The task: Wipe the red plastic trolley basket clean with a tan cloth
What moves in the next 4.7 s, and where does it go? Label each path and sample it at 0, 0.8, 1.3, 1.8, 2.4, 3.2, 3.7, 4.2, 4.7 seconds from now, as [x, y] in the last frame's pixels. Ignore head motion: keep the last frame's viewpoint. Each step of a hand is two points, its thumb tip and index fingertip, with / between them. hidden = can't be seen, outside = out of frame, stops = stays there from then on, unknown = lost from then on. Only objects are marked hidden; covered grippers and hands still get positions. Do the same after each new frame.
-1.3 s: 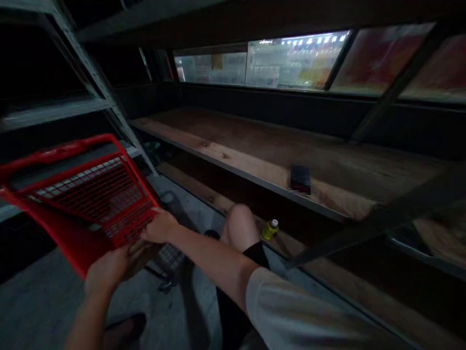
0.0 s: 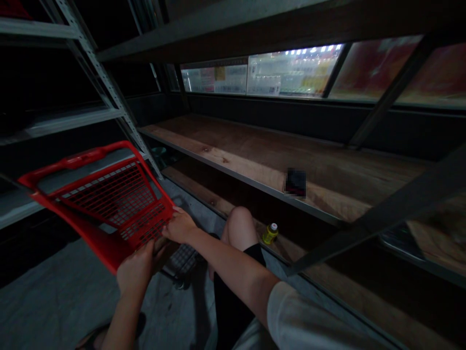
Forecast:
red plastic shopping trolley: [109, 206] [117, 210] [115, 211] [115, 206] [118, 206] [118, 207] [116, 207] [113, 210] [98, 222]
tan cloth: [160, 252] [150, 252] [140, 266] [155, 247] [164, 246] [107, 264] [97, 264] [112, 254] [124, 260]
left hand: [156, 249]/[151, 254] [151, 257]/[140, 259] [130, 266]/[129, 264] [147, 255]/[151, 244] [159, 249]/[161, 241] [124, 277]/[138, 256] [114, 272]/[117, 246] [144, 261]/[147, 251] [117, 256]/[116, 254]
right hand: [161, 230]/[168, 231] [151, 241]/[158, 242] [150, 236]/[158, 239] [156, 234]/[162, 239] [164, 231]/[170, 236] [169, 230]/[175, 237] [168, 231]/[174, 237] [174, 213]/[178, 218] [158, 240]/[163, 246]

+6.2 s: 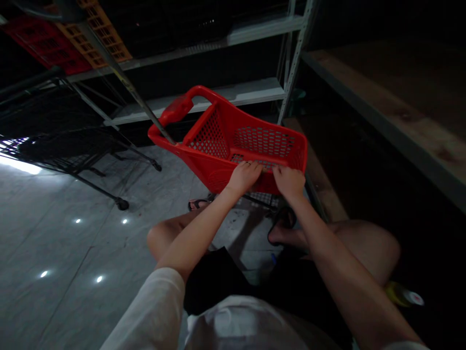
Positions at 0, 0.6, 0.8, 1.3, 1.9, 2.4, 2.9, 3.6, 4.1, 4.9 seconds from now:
red plastic shopping trolley: [234, 146] [233, 147] [232, 148] [234, 152] [229, 147] [227, 148] [224, 147] [224, 155] [232, 154] [239, 149]
tan cloth: [255, 172] [203, 163] [234, 176] [192, 166] [257, 182] [237, 169] [251, 178] [203, 169] [211, 176] [217, 171]
left hand: [257, 171]/[258, 170] [198, 157]/[201, 150] [237, 169]/[242, 159] [188, 159]/[196, 154] [254, 174]/[263, 169] [240, 172]/[244, 166] [241, 175]/[245, 168] [188, 160]/[196, 154] [205, 171]/[216, 164] [213, 166]/[222, 158]
right hand: [276, 166]/[277, 173] [279, 166]/[282, 173] [279, 165]/[282, 173] [276, 168]/[279, 174] [279, 168]/[278, 175] [275, 170]/[273, 177] [261, 174]/[262, 168] [262, 182]/[263, 180] [276, 177]/[279, 177] [229, 161]/[225, 161]

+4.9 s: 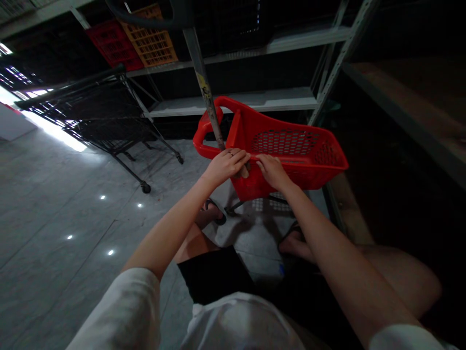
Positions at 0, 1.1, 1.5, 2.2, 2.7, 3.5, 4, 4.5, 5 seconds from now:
red plastic shopping trolley: [267, 151] [273, 152] [273, 151] [268, 152] [267, 149] [266, 145] [265, 142] [262, 137] [263, 141]
tan cloth: [243, 168] [251, 162] [248, 171] [263, 180] [244, 186] [251, 175] [251, 179] [255, 176] [277, 169]
left hand: [241, 163]/[250, 158] [245, 182]/[253, 179] [236, 178]/[240, 182] [224, 159]/[220, 150] [232, 161]/[226, 155] [236, 160]/[234, 151] [240, 154]/[237, 149] stops
right hand: [255, 162]/[250, 161] [268, 164]/[268, 166] [268, 166]/[267, 167] [266, 181]/[263, 167] [240, 185]/[236, 177] [246, 178]/[244, 174] [248, 183]/[247, 180] [253, 183]/[252, 179] [281, 163]/[286, 160]

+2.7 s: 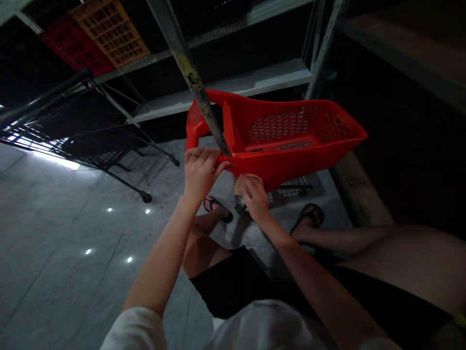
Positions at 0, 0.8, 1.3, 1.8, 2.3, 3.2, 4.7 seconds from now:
red plastic shopping trolley: [266, 139] [265, 134] [262, 131] [259, 125] [260, 130] [259, 133] [252, 133]
tan cloth: [246, 184] [252, 170] [253, 173] [257, 169] [280, 158] [267, 158] [277, 164]
left hand: [228, 160]/[220, 153] [232, 157]/[228, 148] [236, 150]/[231, 144] [239, 149]/[232, 142] [236, 151]/[229, 145] [226, 156]/[220, 148] [221, 156]/[216, 150]
right hand: [242, 184]/[236, 175] [247, 174]/[244, 170] [251, 179]/[248, 175] [255, 177]/[254, 173] [284, 150]/[289, 146] [271, 155]/[270, 152] [272, 170]/[273, 164]

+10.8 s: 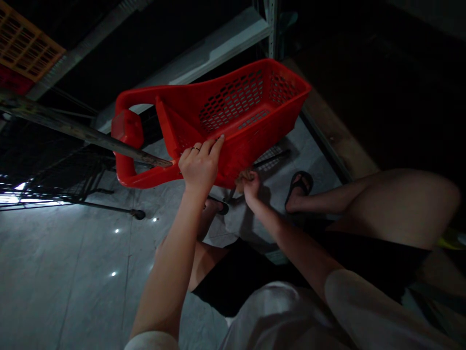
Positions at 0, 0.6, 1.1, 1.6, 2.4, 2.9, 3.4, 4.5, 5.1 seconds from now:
red plastic shopping trolley: [213, 124] [206, 130] [205, 131] [207, 131] [205, 129] [205, 129] [204, 130] stops
tan cloth: [244, 179] [244, 161] [289, 119] [262, 148] [286, 130] [249, 162] [260, 152] [291, 132] [259, 158]
left hand: [212, 149]/[223, 137] [208, 153]/[219, 141] [207, 153]/[218, 142] [204, 155]/[215, 142] [206, 151]/[215, 142] [210, 147]/[215, 141] [215, 145]/[218, 142] [213, 149]/[218, 147] [212, 147]/[215, 147]
right hand: [243, 169]/[246, 167] [242, 160]/[246, 155] [294, 113]/[299, 109] [271, 138]/[273, 132] [296, 119]/[296, 114] [253, 157]/[252, 155] [260, 155]/[261, 153] [295, 128]/[297, 124] [267, 152]/[268, 148]

